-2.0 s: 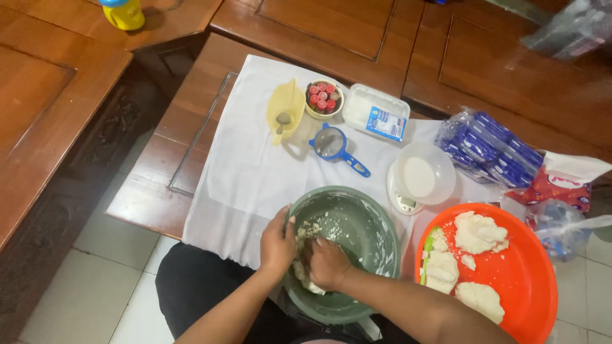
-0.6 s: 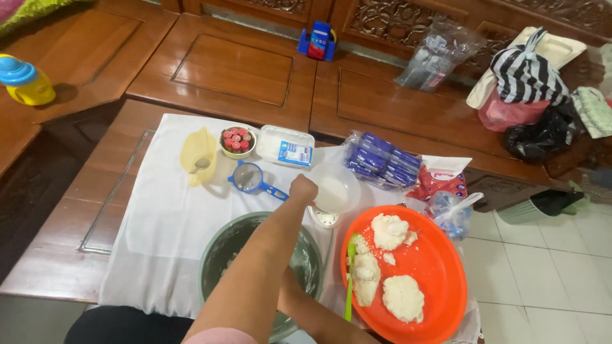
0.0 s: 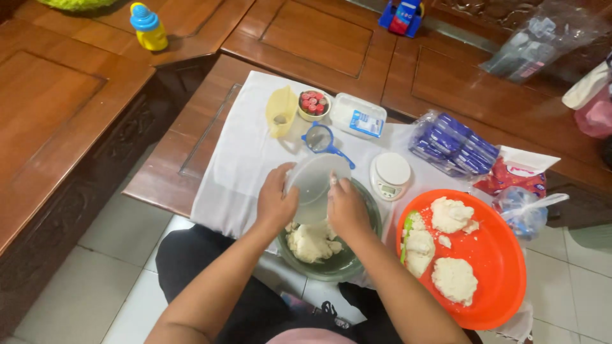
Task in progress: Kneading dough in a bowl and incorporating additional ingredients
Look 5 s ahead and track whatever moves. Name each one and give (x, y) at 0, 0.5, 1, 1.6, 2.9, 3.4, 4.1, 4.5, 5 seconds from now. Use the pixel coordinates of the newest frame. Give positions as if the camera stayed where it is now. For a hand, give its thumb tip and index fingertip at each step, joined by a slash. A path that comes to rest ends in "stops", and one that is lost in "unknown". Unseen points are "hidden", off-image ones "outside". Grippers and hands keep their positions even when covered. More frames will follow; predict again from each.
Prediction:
clear plastic bowl: (318, 186) (316, 185) (322, 198) (399, 163) (397, 168) stops
left hand: (293, 192)/(295, 165) (293, 200)/(293, 171) (310, 220)/(319, 200) (376, 152)/(378, 149) (281, 207)/(279, 205) (283, 199)/(287, 200) (286, 202)/(282, 202) (283, 202)/(285, 204) (282, 216)/(281, 208)
right hand: (333, 192)/(330, 177) (315, 209)/(310, 194) (330, 229)/(334, 226) (320, 234)/(320, 225) (298, 246)/(317, 231) (277, 233)/(279, 233) (296, 235)/(301, 222) (293, 250)/(295, 244) (289, 216)/(297, 221)

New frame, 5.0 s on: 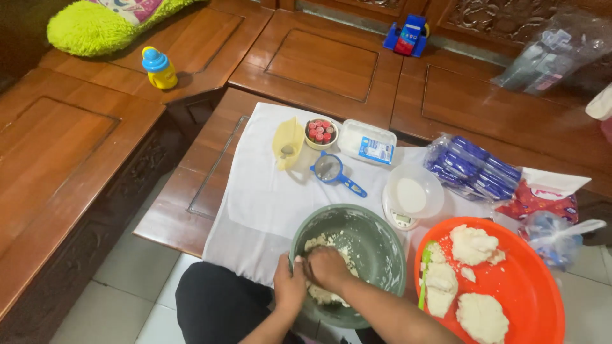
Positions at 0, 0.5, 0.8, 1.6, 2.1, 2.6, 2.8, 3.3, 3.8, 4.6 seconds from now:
green mixing bowl: (347, 265) (341, 276) (337, 272) (329, 269) (331, 267) (332, 268) (331, 267) (332, 260) (334, 263) (332, 253)
lump of white dough: (326, 284) (318, 291) (316, 286) (310, 299) (315, 284) (316, 284) (310, 286) (310, 275) (323, 287) (316, 269)
left hand: (297, 263)/(296, 254) (288, 255)/(290, 253) (290, 251)/(292, 248) (282, 246)/(281, 243) (285, 244)/(286, 240) (283, 251)/(281, 243) (283, 250)/(280, 241) (284, 244)/(283, 234) (286, 245)/(282, 236) (287, 258)/(283, 253)
right hand: (304, 261)/(312, 265) (304, 289)/(303, 275) (285, 276)/(292, 277) (298, 296)/(299, 285) (289, 280)/(295, 282) (306, 271)/(309, 257) (289, 272)/(292, 274) (287, 259)/(294, 264) (310, 281)/(314, 283) (295, 255)/(304, 262)

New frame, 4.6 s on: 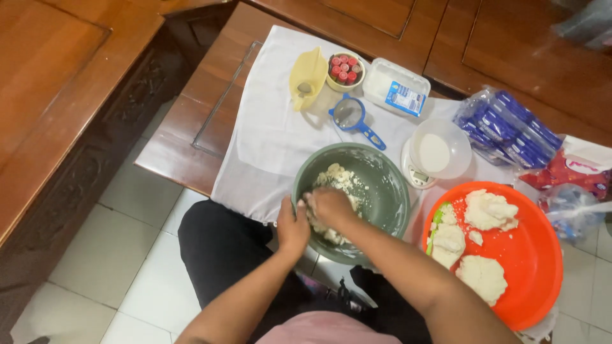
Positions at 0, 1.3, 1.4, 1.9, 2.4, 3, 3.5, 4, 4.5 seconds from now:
green mixing bowl: (350, 203) (364, 195) (354, 198) (347, 200) (350, 203) (359, 194) (353, 202) (343, 197) (347, 190)
lump of white dough: (331, 218) (345, 210) (344, 214) (329, 229) (330, 225) (335, 223) (341, 218) (328, 215) (330, 214)
left hand: (302, 204)/(297, 197) (314, 180)/(312, 177) (308, 183)/(306, 180) (300, 181)/(300, 180) (299, 178)/(293, 174) (310, 173)/(307, 172) (304, 187)/(303, 187) (296, 177)/(293, 171) (301, 175)/(299, 167)
right hand: (309, 200)/(318, 208) (328, 188)/(329, 186) (331, 186)/(337, 186) (320, 229)/(328, 230) (305, 220)/(314, 221) (321, 223)/(329, 219) (309, 217)/(318, 222) (314, 200)/(315, 190) (297, 213)/(305, 211)

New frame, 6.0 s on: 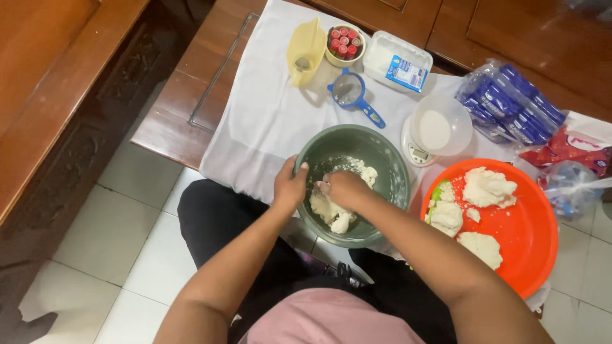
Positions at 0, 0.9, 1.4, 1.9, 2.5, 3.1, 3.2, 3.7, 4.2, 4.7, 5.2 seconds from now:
green mixing bowl: (351, 185) (359, 181) (353, 185) (355, 176) (353, 181) (352, 171) (352, 173) (356, 179) (356, 180) (352, 176) (358, 181)
lump of white dough: (333, 207) (335, 197) (330, 208) (334, 196) (340, 200) (327, 200) (327, 199) (339, 202) (333, 206) (342, 198) (338, 202)
left hand: (305, 163)/(301, 153) (320, 151)/(313, 146) (304, 158)/(304, 155) (307, 153)/(310, 150) (304, 163)/(302, 160) (304, 155)/(306, 152) (304, 155)/(306, 152) (308, 157)/(306, 152) (309, 158)/(309, 155) (303, 162)/(303, 160) (311, 161)/(312, 158)
right hand: (321, 186)/(327, 186) (311, 178)/(317, 180) (319, 208)/(322, 196) (308, 193)/(316, 193) (332, 180)/(335, 169) (301, 178)/(308, 180) (305, 174)/(312, 177) (335, 201)/(332, 195) (310, 197)/(321, 191) (333, 183)/(345, 179) (313, 195)/(313, 190)

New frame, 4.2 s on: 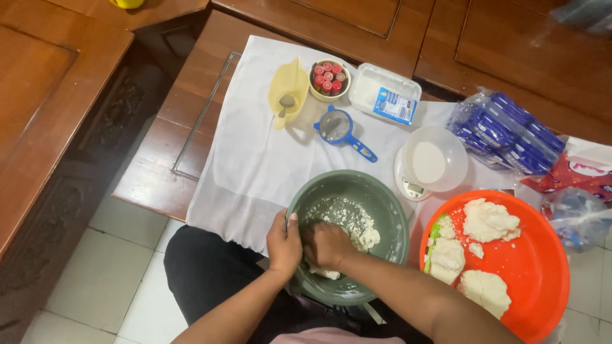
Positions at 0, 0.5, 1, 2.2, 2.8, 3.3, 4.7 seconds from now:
lump of white dough: (325, 260) (334, 252) (329, 259) (340, 250) (327, 248) stops
right hand: (300, 251)/(312, 242) (323, 238)/(337, 229) (302, 253)/(302, 245) (311, 256)/(314, 251) (318, 230)/(323, 224) (303, 235)/(305, 228) (304, 229)/(317, 228)

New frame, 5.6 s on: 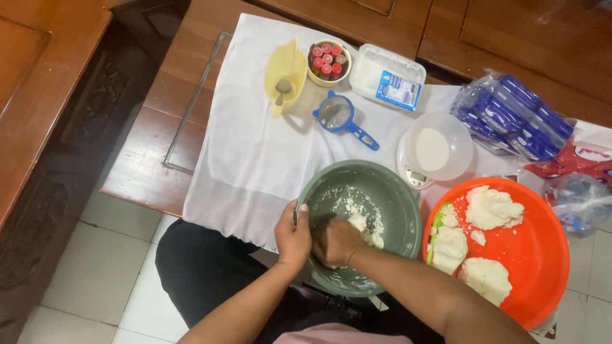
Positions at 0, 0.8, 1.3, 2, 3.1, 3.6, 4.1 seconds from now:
lump of white dough: (344, 235) (333, 255) (330, 240) (336, 241) (330, 246) (327, 242) (333, 253)
left hand: (306, 206)/(304, 199) (305, 196)/(304, 188) (306, 192)/(301, 183) (307, 192)/(302, 183) (304, 201)/(299, 189) stops
right hand: (305, 245)/(321, 245) (301, 230)/(301, 217) (299, 213)/(306, 202) (302, 236)/(316, 233) (300, 228)/(300, 215) (303, 207)/(310, 215) (319, 253)/(329, 249)

